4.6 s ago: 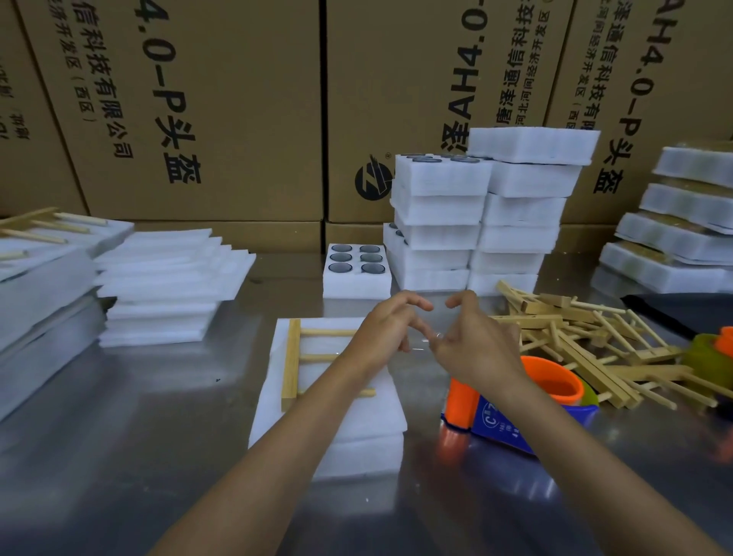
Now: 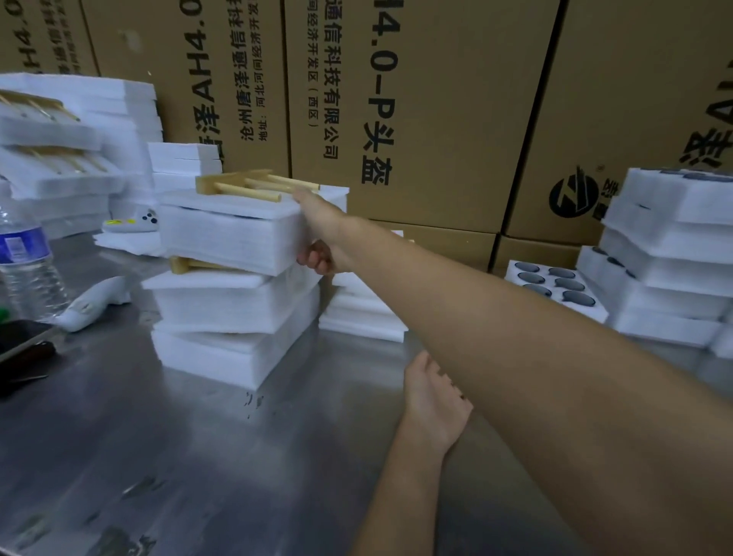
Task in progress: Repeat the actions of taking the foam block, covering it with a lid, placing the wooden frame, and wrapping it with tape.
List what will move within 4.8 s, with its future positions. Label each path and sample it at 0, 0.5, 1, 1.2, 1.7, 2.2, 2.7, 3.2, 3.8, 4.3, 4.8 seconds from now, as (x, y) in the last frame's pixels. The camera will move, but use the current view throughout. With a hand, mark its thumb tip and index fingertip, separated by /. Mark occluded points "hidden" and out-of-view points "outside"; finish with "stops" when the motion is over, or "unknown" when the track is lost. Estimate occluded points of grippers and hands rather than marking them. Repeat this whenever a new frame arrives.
white foam package with wooden frame taped on: hidden (217, 228) (258, 224) stops
white foam block with six cups: (555, 292) (555, 292) (555, 292) (555, 292) (555, 292) (555, 292) (554, 298) (554, 306) (562, 343) (556, 366) (558, 388)

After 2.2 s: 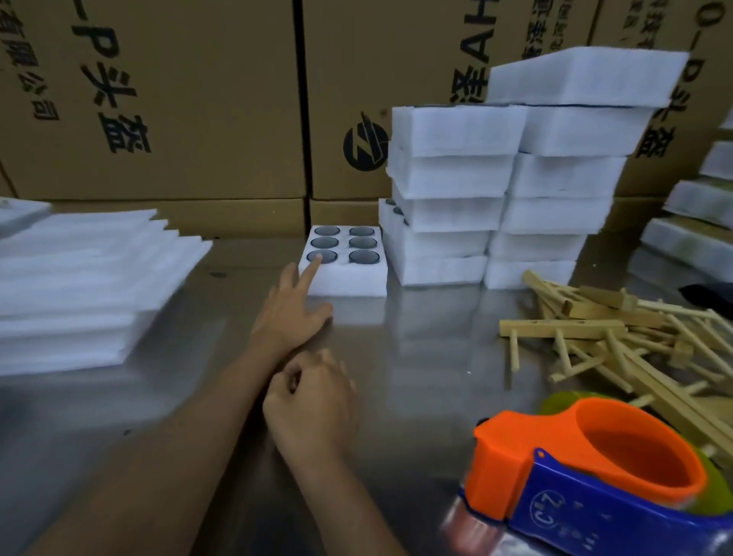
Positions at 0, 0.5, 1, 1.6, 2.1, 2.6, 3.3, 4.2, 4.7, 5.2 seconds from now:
white foam block with six cups: (345, 259) (342, 261) (335, 271) (303, 320) (286, 354) (275, 385) (270, 387) (287, 400) stops
thin white foam lid: (74, 230) (74, 230) (74, 230) (74, 230) (74, 230) (74, 230) (74, 230) (74, 230) (74, 230) (94, 234)
left hand: (326, 305)/(313, 257) (335, 295)/(320, 265) (330, 307)/(310, 282) (288, 380)/(272, 342) (247, 410)/(246, 387) (206, 429)/(227, 426) (211, 417)/(212, 390) (205, 403)/(199, 384) (84, 268)/(50, 225) (105, 261)/(64, 245)
right hand: (287, 374)/(281, 379) (286, 376)/(278, 383) (286, 375)/(279, 384) (343, 380)/(330, 385) (307, 439)/(326, 363) (313, 463)/(312, 421) (308, 458)/(309, 417) (324, 439)/(330, 455) (336, 411)/(355, 374) (336, 412)/(360, 375)

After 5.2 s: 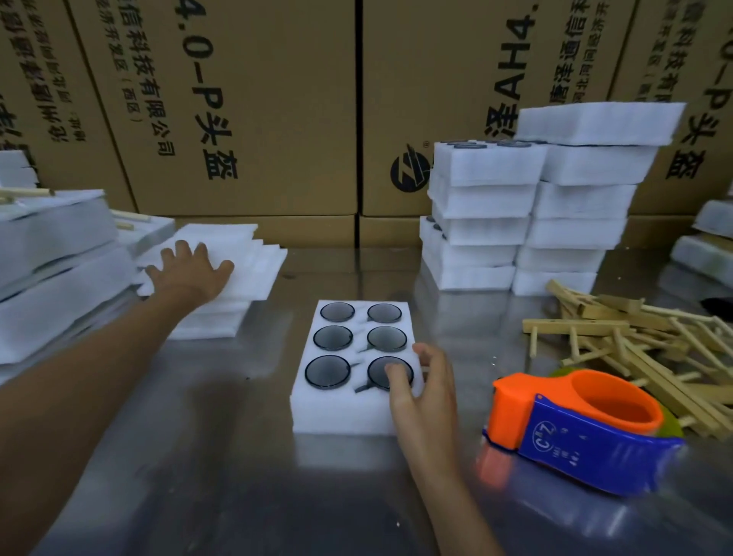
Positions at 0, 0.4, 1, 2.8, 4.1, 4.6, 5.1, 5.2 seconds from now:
white foam block with six cups: (356, 362) (356, 363) (347, 398) (358, 387) (333, 378) (333, 378) (353, 388) (350, 386)
thin white foam lid: (208, 243) (225, 244) (338, 325) (362, 343) (335, 337) (335, 337) (361, 344) (353, 340)
wooden frame with three pegs: (574, 328) (574, 328) (574, 328) (574, 328) (581, 329) (575, 331) (428, 255) (385, 249)
left hand: (226, 262)/(197, 250) (201, 254)/(192, 259) (408, 342)/(381, 346) (315, 336)/(315, 318) (533, 323)/(522, 295) (527, 334)/(527, 336) (428, 201)/(424, 213) (382, 200)/(382, 218)
right hand: (396, 367)/(411, 345) (394, 368)/(410, 345) (415, 360)/(406, 350) (422, 368)/(417, 356) unknown

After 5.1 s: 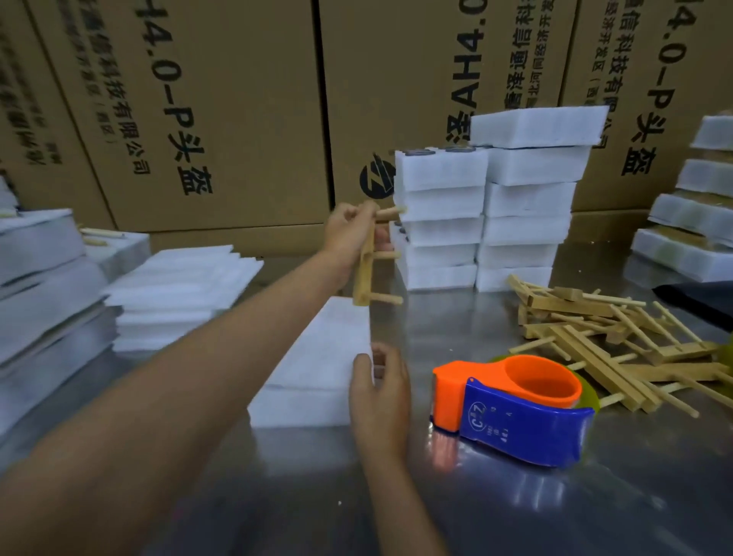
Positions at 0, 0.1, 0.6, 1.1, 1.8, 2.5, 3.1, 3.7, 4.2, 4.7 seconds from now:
wooden frame with three pegs: (372, 256) (332, 252) (289, 329) (310, 328) (311, 329) (301, 329) stops
orange and blue tape dispenser: (512, 407) (512, 407) (512, 407) (512, 407) (512, 407) (504, 404) (507, 406) (506, 419) (456, 346) (519, 336)
left hand: (373, 206)/(371, 217) (331, 207)/(333, 224) (290, 311)/(281, 288) (303, 324)/(299, 302) (301, 328)/(319, 287) (414, 382)/(437, 352) (418, 380)/(428, 383) (421, 379)/(434, 382) (371, 296)/(369, 306) (175, 262)/(179, 267)
right hand: (365, 358)/(366, 344) (363, 358)/(363, 347) (361, 361)/(363, 349) (364, 360)/(362, 350) (367, 357)/(364, 358) (495, 373)/(508, 387) (500, 383)/(511, 398) (542, 368)/(529, 409) (438, 287)/(451, 300) (478, 274)/(496, 287)

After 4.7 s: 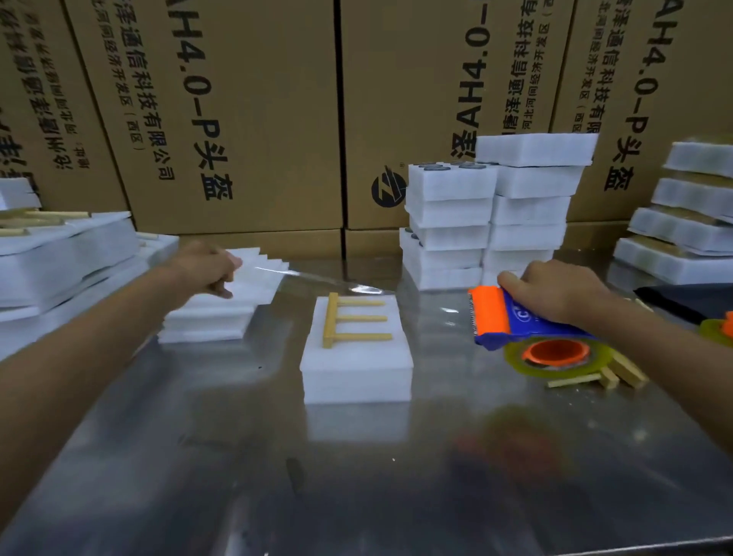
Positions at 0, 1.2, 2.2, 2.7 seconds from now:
orange and blue tape dispenser: (533, 324) (495, 332) (482, 334) (504, 342)
left hand: (238, 260)/(238, 264) (314, 284)/(321, 264) (432, 313)/(431, 322) (417, 327)/(415, 338)
right hand: (500, 272)/(511, 284) (455, 291)/(484, 302) (447, 298)/(467, 310) (485, 303)/(499, 321)

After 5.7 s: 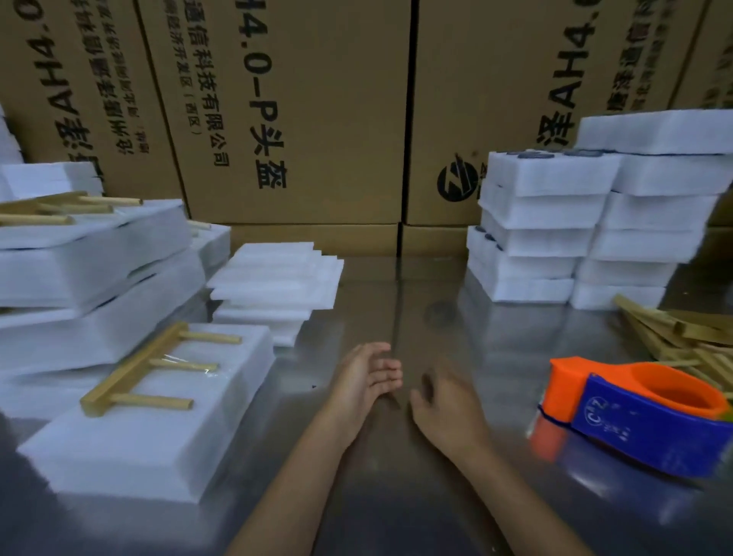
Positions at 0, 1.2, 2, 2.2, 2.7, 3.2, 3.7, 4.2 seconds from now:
white foam block with six cups: (550, 173) (538, 150) (419, 353) (420, 351) (418, 352) (428, 380) (427, 384) (467, 413)
thin white foam lid: (266, 259) (266, 259) (266, 259) (274, 261) (343, 219) (421, 326) (427, 336) (461, 363)
left hand: (379, 349)/(390, 349) (516, 156)/(519, 143) (365, 306)/(362, 287) (311, 267)/(274, 245) (346, 240)/(350, 236) (464, 317)/(460, 323) (405, 338)/(413, 324) (435, 366)/(447, 342)
right hand: (409, 385)/(416, 368) (455, 354)/(448, 345) (449, 350)/(458, 318) (450, 348)/(457, 316) (450, 348)/(457, 317) (472, 331)/(449, 328) (469, 344)/(462, 324) (656, 298)/(634, 281)

